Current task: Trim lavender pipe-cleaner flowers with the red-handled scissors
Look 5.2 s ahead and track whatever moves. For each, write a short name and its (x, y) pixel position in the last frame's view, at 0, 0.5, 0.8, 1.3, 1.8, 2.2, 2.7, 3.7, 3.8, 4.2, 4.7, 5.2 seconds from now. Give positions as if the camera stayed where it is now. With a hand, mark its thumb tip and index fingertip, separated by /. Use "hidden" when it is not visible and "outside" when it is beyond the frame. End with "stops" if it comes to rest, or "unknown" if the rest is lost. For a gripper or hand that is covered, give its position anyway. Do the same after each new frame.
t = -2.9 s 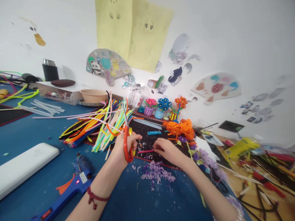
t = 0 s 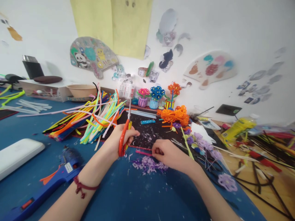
pink pipe cleaner: (147, 153) (154, 133) (156, 136) (153, 144) (153, 139) (155, 140) (156, 143) (158, 143) (159, 143) (160, 149) (160, 147) (156, 154)
right hand: (155, 155)/(154, 158) (160, 138)/(160, 139) (163, 138)/(161, 141) (163, 144)/(160, 146) (163, 142)/(160, 144) (165, 143)/(162, 144) (168, 147)/(164, 147) (171, 149)/(166, 148) (172, 149)/(168, 147) (175, 154)/(168, 153) (175, 153)/(169, 151) (171, 160)/(165, 159)

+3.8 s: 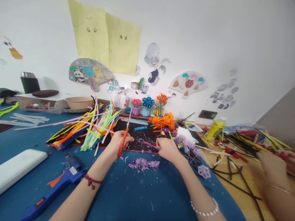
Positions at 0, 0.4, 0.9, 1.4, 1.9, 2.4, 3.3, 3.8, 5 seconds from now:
red-handled scissors: (125, 134) (125, 134) (126, 135) (128, 136) (128, 136) (130, 136) (130, 137) (131, 138) (132, 139)
pink pipe cleaner: (152, 145) (152, 151) (152, 149) (149, 155) (150, 150) (145, 154) (150, 148) (149, 154) (151, 147)
left hand: (136, 139)/(130, 140) (136, 139)/(129, 140) (135, 136)/(132, 141) (137, 138)/(133, 141) (137, 142)/(132, 141) (139, 143)/(134, 142) stops
right hand: (162, 149)/(159, 148) (164, 154)/(159, 153) (165, 153)/(160, 151) (161, 159)/(157, 158) (163, 154)/(158, 153) (156, 157)/(153, 158) (156, 149)/(155, 151) (158, 154)/(155, 156) (156, 147)/(154, 147)

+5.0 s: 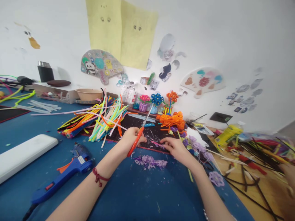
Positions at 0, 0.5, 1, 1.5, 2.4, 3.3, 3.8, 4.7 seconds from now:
red-handled scissors: (140, 134) (140, 134) (141, 135) (142, 134) (145, 138) (150, 140) (151, 141) (147, 137)
pink pipe cleaner: (159, 145) (158, 153) (161, 152) stops
left hand: (147, 140)/(143, 139) (148, 140)/(143, 139) (148, 141)/(143, 140) (149, 142)/(144, 141) (150, 143)/(145, 143) (154, 150)/(146, 146) (156, 150)/(146, 147) (160, 147)/(148, 144)
right hand: (164, 145)/(161, 146) (164, 151)/(163, 154) (168, 151)/(166, 153) (164, 153)/(163, 155) (168, 151)/(167, 153) (164, 149)/(163, 149) (162, 149)/(163, 150) (175, 142)/(176, 143)

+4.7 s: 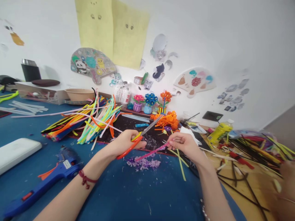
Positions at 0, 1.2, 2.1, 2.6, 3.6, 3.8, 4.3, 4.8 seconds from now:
red-handled scissors: (138, 138) (147, 143) (147, 144) (146, 144) (127, 129) stops
pink pipe cleaner: (153, 152) (162, 148) (141, 167) (164, 145) (146, 136) (144, 138) (143, 133) (141, 132)
left hand: (151, 148)/(140, 145) (159, 157)/(146, 149) (161, 157)/(151, 150) (158, 158)/(148, 151) (141, 130)/(132, 134) (138, 129)/(129, 134) (140, 131)/(130, 136) (140, 132)/(130, 136)
right hand: (167, 142)/(169, 143) (173, 141)/(177, 137) (158, 146)/(161, 144) (177, 135)/(180, 133) (155, 138)/(152, 136) (152, 140)/(150, 140) (149, 135)/(149, 137) (150, 135)/(147, 138)

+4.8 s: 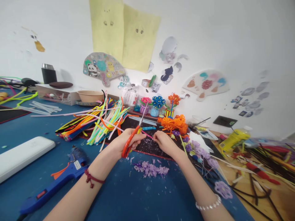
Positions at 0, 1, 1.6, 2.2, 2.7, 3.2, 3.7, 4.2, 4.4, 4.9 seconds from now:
pink pipe cleaner: (149, 136) (150, 146) (149, 142) (147, 144) (148, 142) (149, 144) (150, 148) (149, 146) (150, 149) (147, 146)
right hand: (157, 139)/(155, 142) (161, 147)/(157, 150) (156, 143)/(154, 144) (154, 144)/(152, 147) (157, 144)/(155, 146) (159, 146)/(157, 148) (161, 151)/(156, 151) (159, 150)/(153, 149) (160, 151)/(156, 152) (156, 150)/(151, 149)

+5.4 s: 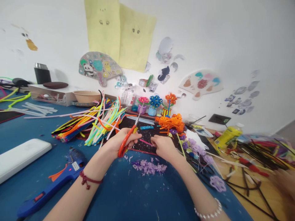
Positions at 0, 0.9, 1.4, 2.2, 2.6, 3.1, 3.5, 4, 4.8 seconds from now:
red-handled scissors: (132, 131) (131, 131) (134, 131) (138, 133) (141, 135) (133, 130) (123, 125) (123, 124) (150, 141)
pink pipe cleaner: (147, 143) (154, 147) (157, 141) (160, 150) (160, 151) (157, 144) (154, 136) (153, 133) (147, 169)
left hand: (144, 135)/(136, 141) (143, 135)/(134, 140) (146, 137)/(137, 140) (151, 136)/(141, 137) (154, 139)/(143, 138) (148, 134)/(137, 132) (139, 126)/(129, 126) (139, 125)/(128, 125) (165, 148)/(155, 146)
right hand: (158, 146)/(155, 147) (164, 150)/(161, 151) (164, 145)/(163, 146) (157, 150)/(160, 152) (157, 151)/(160, 153) (160, 142)/(158, 146) (169, 136)/(163, 140) (169, 137)/(168, 145) (162, 149)/(167, 157)

